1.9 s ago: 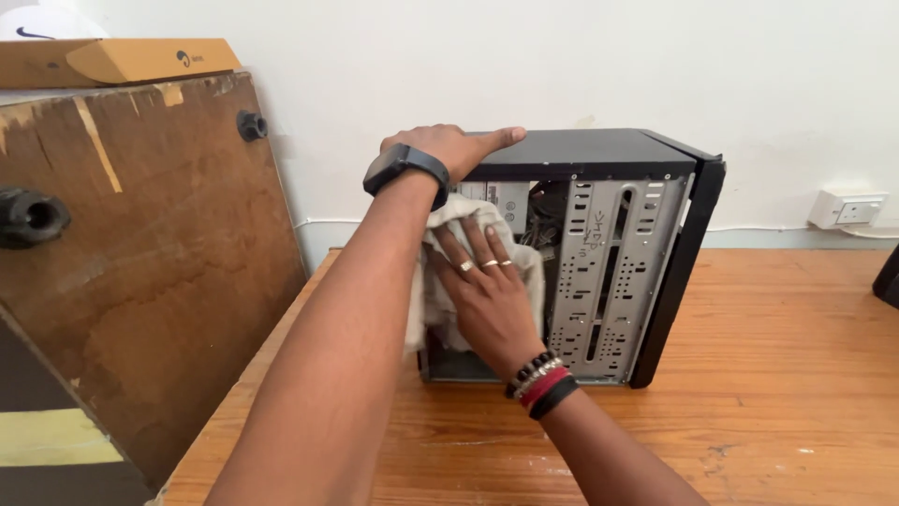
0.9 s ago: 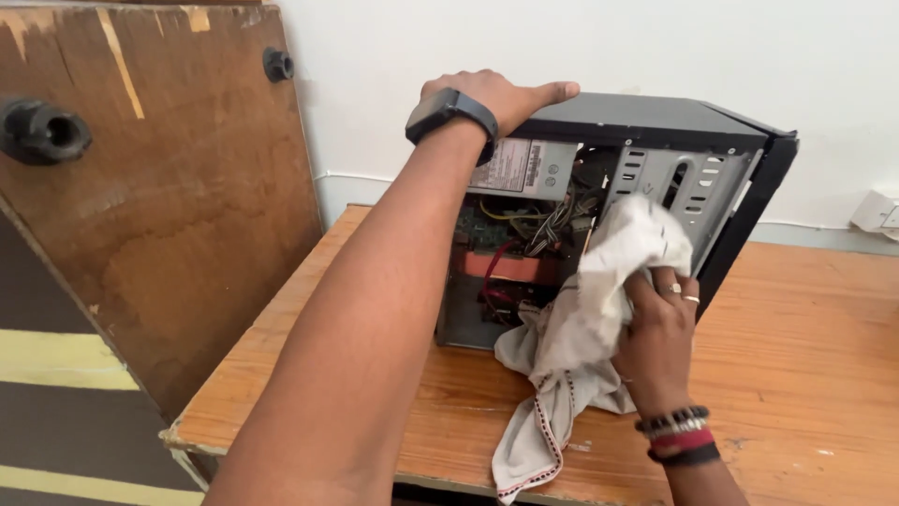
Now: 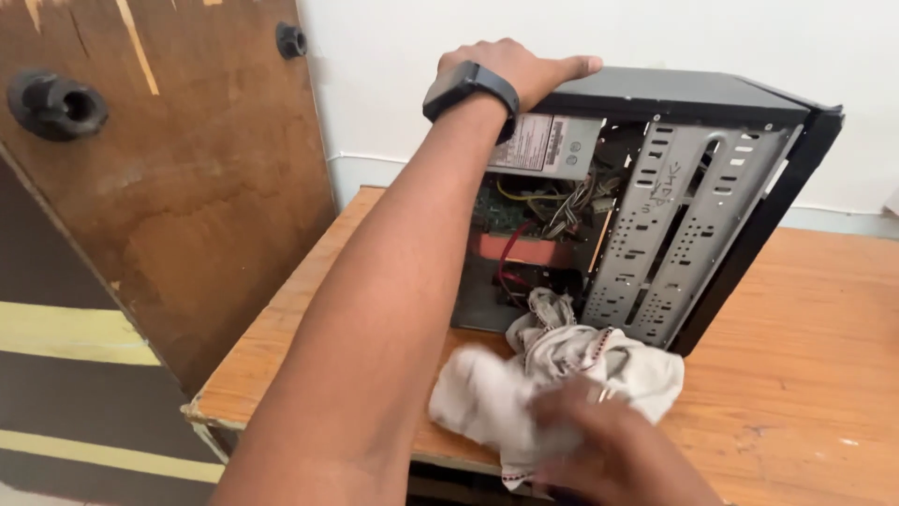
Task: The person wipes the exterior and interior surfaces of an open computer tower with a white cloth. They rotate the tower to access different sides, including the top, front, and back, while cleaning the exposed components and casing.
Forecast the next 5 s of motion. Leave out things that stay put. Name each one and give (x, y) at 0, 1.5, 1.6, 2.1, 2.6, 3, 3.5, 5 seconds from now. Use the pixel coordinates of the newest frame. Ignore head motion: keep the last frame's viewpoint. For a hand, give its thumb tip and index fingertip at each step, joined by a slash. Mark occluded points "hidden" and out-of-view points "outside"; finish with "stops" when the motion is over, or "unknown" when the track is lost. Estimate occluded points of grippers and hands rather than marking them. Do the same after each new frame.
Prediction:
white cloth with red stitched border: (562, 382) (682, 388) (589, 436) (615, 375) (689, 198) (641, 349) (676, 310) (584, 356)
left hand: (603, 74)/(524, 77) (594, 73)/(520, 74) (595, 75)/(520, 76) (593, 78)/(518, 81) (597, 71)/(520, 93) (595, 81)/(521, 96) (584, 81)/(521, 90) (595, 79)/(519, 100)
right hand: (551, 463)/(534, 399) (639, 406)/(660, 358) (598, 434)/(620, 363) (605, 384)/(628, 340) (631, 231)/(695, 166) (611, 366)/(606, 313) (641, 336)/(665, 300) (534, 387)/(503, 357)

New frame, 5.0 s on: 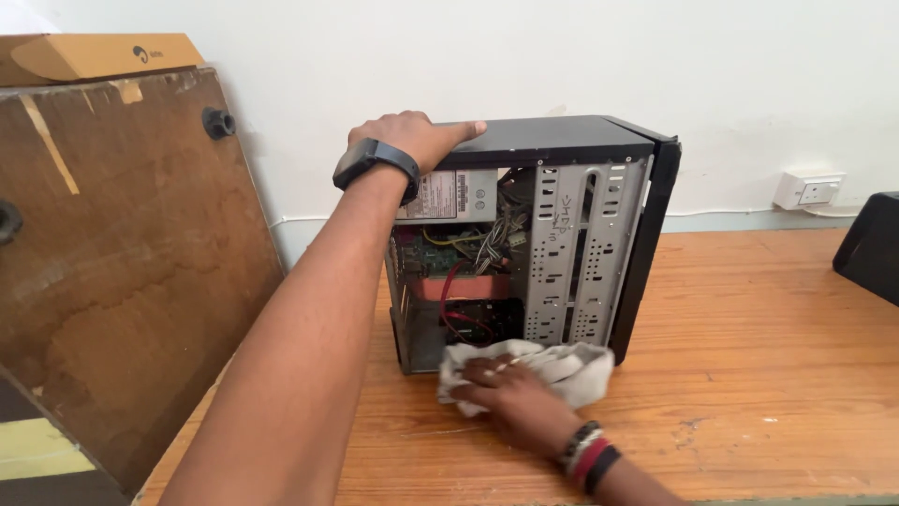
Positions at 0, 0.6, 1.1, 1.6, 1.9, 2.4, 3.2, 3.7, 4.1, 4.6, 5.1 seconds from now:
white cloth with red stitched border: (527, 372) (528, 382) (499, 384) (497, 334) (593, 69) (539, 153) (561, 144) (555, 154) (489, 184) (547, 149) (574, 137)
left hand: (486, 130)/(430, 151) (485, 132)/(433, 152) (487, 134)/(432, 151) (482, 127)/(429, 152) (469, 129)/(426, 143) (456, 127)/(427, 138) (455, 133)/(425, 143) (454, 125)/(428, 139) (463, 91)/(435, 64) (488, 124)/(435, 105) (489, 134)/(447, 140)
right hand: (487, 410)/(453, 387) (475, 386)/(467, 354) (434, 400)/(437, 360) (477, 306)/(469, 271) (575, 23)/outside (516, 95)/(536, 146) (530, 97)/(555, 113) (546, 113)/(564, 148) (466, 90)/(471, 124) (513, 135)/(561, 110) (541, 173)/(581, 145)

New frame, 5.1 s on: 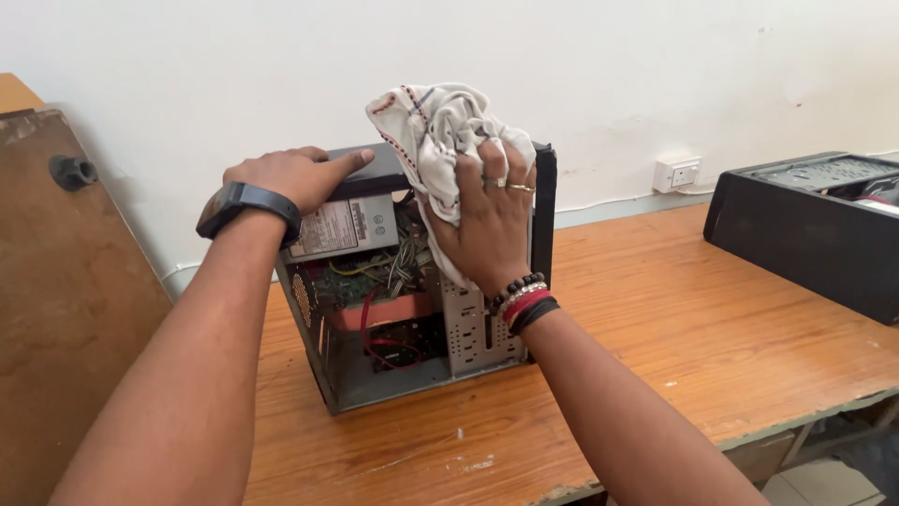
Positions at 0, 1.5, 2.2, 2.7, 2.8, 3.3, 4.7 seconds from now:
white cloth with red stitched border: (449, 155) (466, 208) (483, 369) (503, 173) (514, 202) (515, 367) (424, 394)
left hand: (369, 159)/(331, 168) (367, 158)/(323, 176) stops
right hand: (425, 193)/(457, 162) (461, 225)/(475, 184) (472, 368)/(473, 328) (497, 187)/(515, 150) (502, 212)/(517, 171) (511, 363)/(520, 331) (415, 414)/(418, 370)

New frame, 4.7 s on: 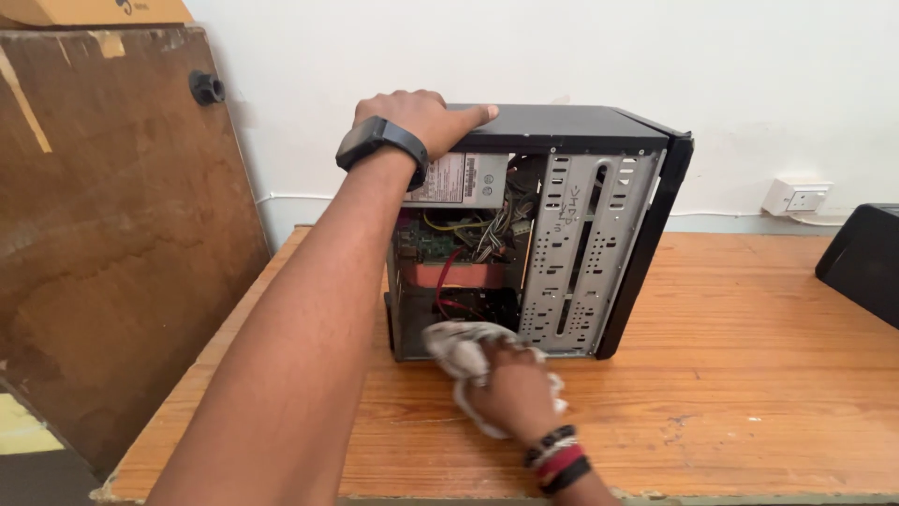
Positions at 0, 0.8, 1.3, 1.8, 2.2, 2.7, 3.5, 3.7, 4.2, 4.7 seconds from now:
white cloth with red stitched border: (485, 365) (510, 376) (481, 352) (484, 333) (408, 105) (406, 123) (384, 329) (381, 330) (372, 190) (386, 322)
left hand: (496, 113)/(437, 131) (496, 109)/(442, 131) (473, 280)/(419, 241) (495, 332)/(458, 295) (404, 80)/(334, 59) (420, 133)/(373, 104) (423, 344)/(372, 336) (412, 350)/(364, 347) (409, 206)/(341, 184) (411, 335)/(370, 316)
right hand: (473, 382)/(483, 341) (514, 390)/(519, 350) (485, 368)/(516, 333) (522, 406)/(557, 349) (568, 363)/(602, 333) (612, 299)/(674, 277) (617, 304)/(641, 296) (617, 310)/(639, 299) (611, 313)/(628, 307) (617, 313)/(636, 308)

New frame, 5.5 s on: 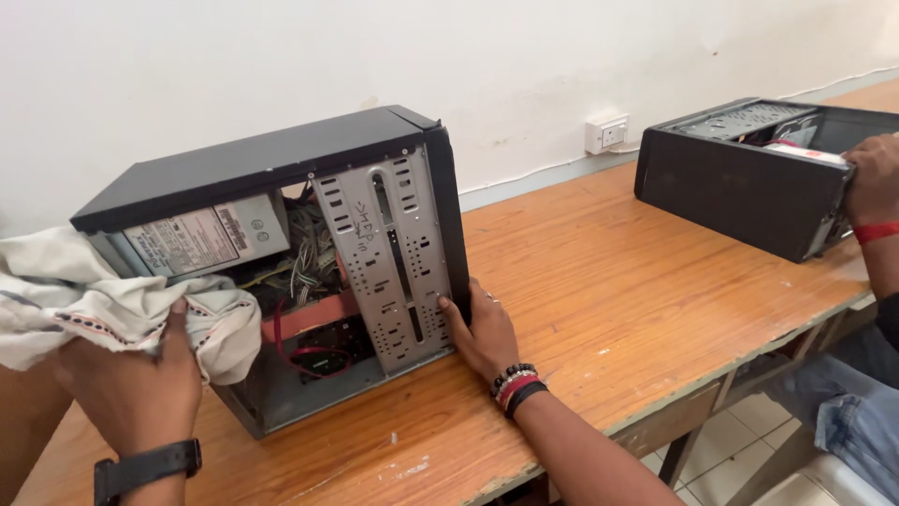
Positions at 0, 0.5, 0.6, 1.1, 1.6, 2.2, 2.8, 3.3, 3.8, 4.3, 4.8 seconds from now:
white cloth with red stitched border: (119, 306) (227, 413) (232, 420) (8, 191) (251, 137) (357, 111) (185, 151) (239, 138) (147, 150) (235, 144) (158, 146)
left hand: (186, 313)/(137, 314) (269, 425)/(214, 429) (269, 424)/(216, 428) (68, 206)/outside (247, 125)/(220, 123) (347, 113)/(348, 116) (204, 142)/(153, 155) (267, 129)/(250, 129) (175, 151)/(137, 155) (260, 142)/(244, 120) (169, 143)/(125, 142)

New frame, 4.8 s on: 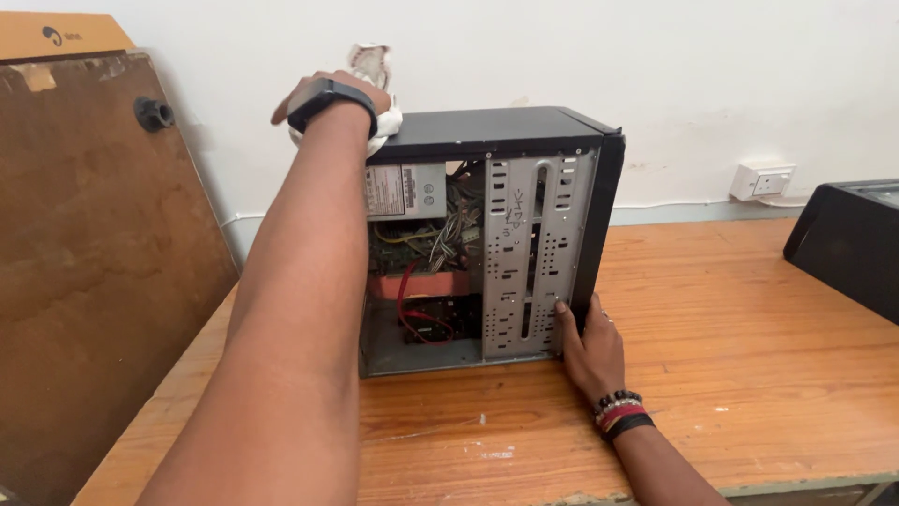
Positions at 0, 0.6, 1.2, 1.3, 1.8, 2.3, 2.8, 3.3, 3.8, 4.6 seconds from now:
white cloth with red stitched border: (360, 101) (421, 107) (359, 111) (357, 110) (353, 101) (451, 109) (378, 125) (486, 128) (485, 134) (443, 139)
left hand: (371, 100)/(335, 93) (440, 127)/(429, 97) (386, 100)/(343, 92) (382, 106)/(349, 100) (373, 110)/(334, 91) (478, 123)/(448, 108) (425, 112)/(404, 121) (507, 153)/(492, 140) (532, 131)/(506, 139) (484, 127)/(441, 144)

